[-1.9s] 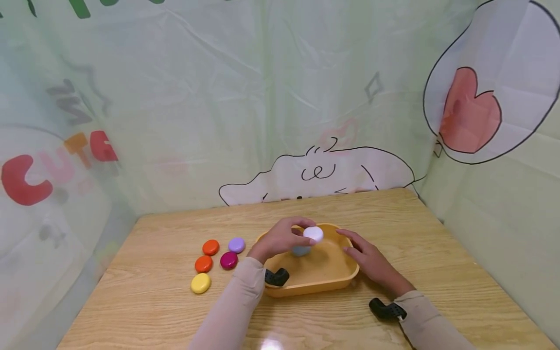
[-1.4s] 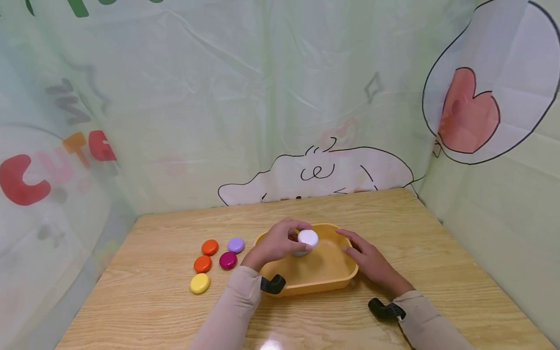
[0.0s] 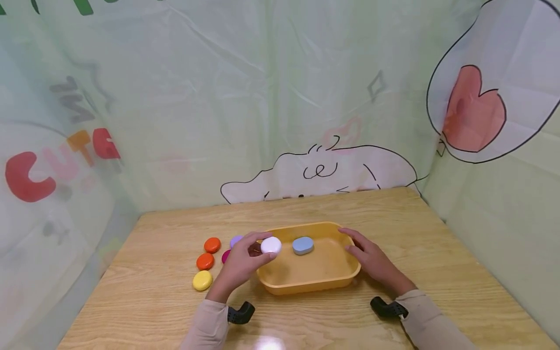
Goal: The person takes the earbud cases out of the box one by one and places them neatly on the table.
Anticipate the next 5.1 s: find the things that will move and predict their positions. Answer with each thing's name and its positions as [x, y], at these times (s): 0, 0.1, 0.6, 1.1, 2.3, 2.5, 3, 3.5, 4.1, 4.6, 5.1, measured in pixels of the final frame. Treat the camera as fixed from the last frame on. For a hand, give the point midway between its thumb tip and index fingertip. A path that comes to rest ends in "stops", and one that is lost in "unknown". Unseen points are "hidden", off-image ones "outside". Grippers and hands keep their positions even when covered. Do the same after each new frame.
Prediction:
white round earbud case: [271, 246] [267, 247] [239, 249] [227, 255] [224, 275] [225, 275] hidden hidden hidden hidden [223, 276]
left hand: [288, 245] [284, 245] [256, 248] [243, 252] [242, 273] [241, 266] [258, 254] [283, 243] [301, 243] [310, 234] [313, 237]

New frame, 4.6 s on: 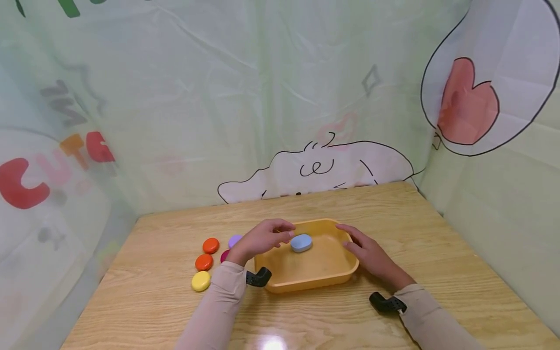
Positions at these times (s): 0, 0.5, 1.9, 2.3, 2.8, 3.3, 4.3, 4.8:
light blue earbud case: [301, 243] [301, 243] [311, 249] [312, 250] [312, 250] [311, 246] [305, 234] [285, 222]
left hand: [308, 231] [311, 234] [323, 246] [325, 249] [326, 251] [324, 251] [319, 236] [300, 223]

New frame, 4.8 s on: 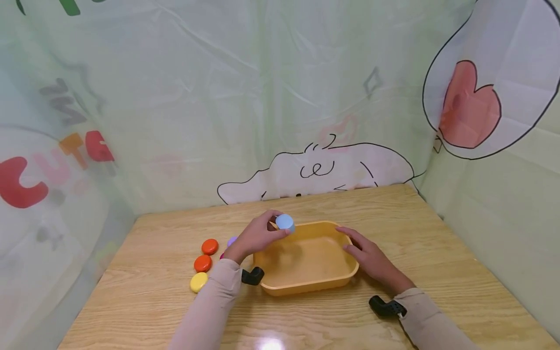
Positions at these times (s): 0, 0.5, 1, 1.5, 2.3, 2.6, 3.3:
light blue earbud case: [285, 224] [253, 220] [226, 222] [220, 227] [225, 231] stops
left hand: [300, 225] [270, 218] [242, 221] [235, 226] [238, 233] stops

